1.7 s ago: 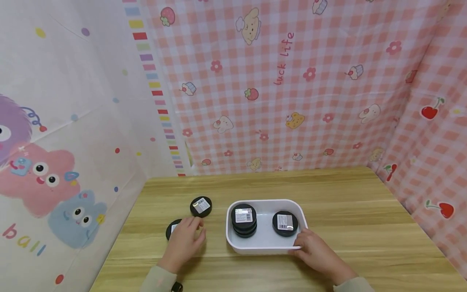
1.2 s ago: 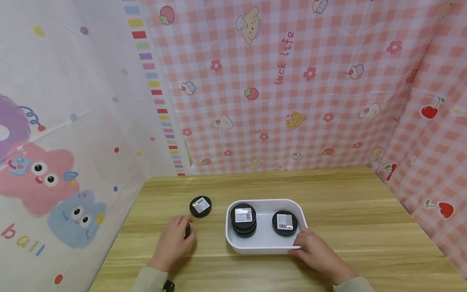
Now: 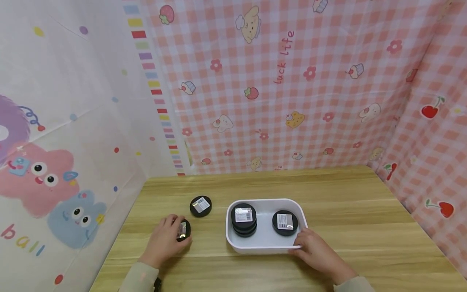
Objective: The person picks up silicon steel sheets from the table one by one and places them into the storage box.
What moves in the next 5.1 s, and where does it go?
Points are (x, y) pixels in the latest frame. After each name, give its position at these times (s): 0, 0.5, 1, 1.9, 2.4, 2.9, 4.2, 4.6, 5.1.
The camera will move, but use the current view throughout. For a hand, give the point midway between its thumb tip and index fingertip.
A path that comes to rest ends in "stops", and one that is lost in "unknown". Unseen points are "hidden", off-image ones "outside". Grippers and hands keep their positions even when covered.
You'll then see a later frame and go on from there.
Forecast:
black round silicon steel sheet with label: (180, 231) (179, 230) (179, 230) (178, 230) (179, 230) (181, 229) (202, 225) (208, 224) (213, 223)
left hand: (189, 224) (186, 224) (185, 224) (181, 229) (182, 229) (183, 228) (205, 222) (210, 219) (215, 221)

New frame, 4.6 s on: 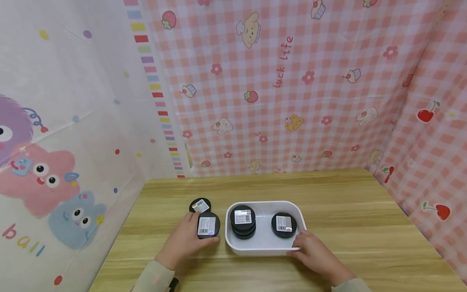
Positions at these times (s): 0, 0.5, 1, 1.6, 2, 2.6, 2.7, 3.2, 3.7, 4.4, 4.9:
black round silicon steel sheet with label: (208, 225) (213, 224) (218, 223) (225, 223) (229, 222) (235, 223) (236, 223) (242, 221) (248, 220) (255, 219) (259, 215)
left hand: (209, 221) (215, 222) (219, 221) (227, 222) (230, 221) (237, 220) (237, 221) (243, 218) (248, 217) (255, 218) (260, 214)

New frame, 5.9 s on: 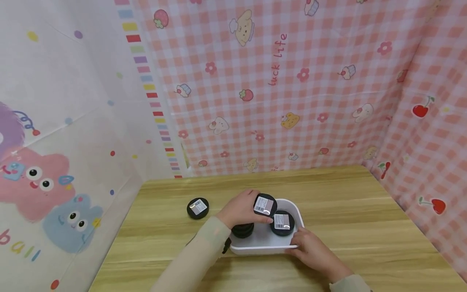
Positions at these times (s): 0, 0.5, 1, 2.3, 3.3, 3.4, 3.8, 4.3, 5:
black round silicon steel sheet with label: (264, 206) (270, 207) (272, 206) (279, 210) (282, 215) (282, 216) (282, 217) stops
left hand: (264, 204) (269, 205) (271, 206) (278, 210) (281, 214) (281, 215) (281, 216) (280, 217) (279, 219)

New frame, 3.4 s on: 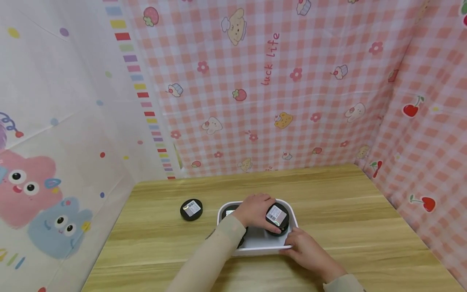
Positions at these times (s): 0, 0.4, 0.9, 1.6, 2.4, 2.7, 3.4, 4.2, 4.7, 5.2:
left hand: (275, 215) (275, 216) (275, 217) (273, 220) (273, 206) (271, 201) (258, 195) (240, 200) (233, 203) (222, 206)

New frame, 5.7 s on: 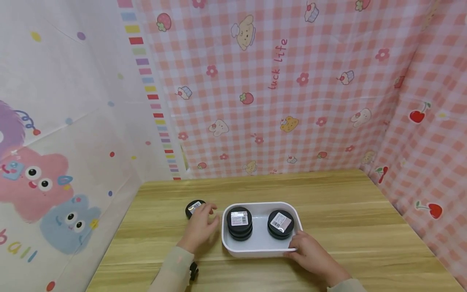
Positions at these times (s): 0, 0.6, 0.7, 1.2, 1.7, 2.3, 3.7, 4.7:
left hand: (218, 209) (209, 208) (208, 208) (206, 209) (204, 210) (201, 209) (199, 208) (197, 207)

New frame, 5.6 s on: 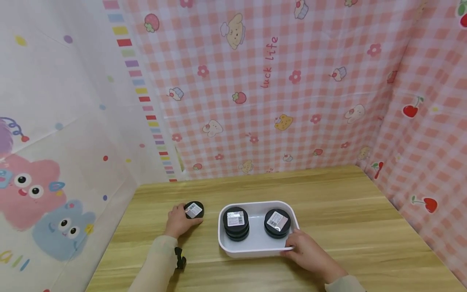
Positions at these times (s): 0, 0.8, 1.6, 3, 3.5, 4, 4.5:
black round silicon steel sheet with label: (193, 211) (192, 210) (201, 207) (219, 200) (229, 200) (237, 201) (245, 200)
left hand: (194, 209) (193, 207) (203, 206) (221, 199) (229, 198) (237, 199) (244, 198)

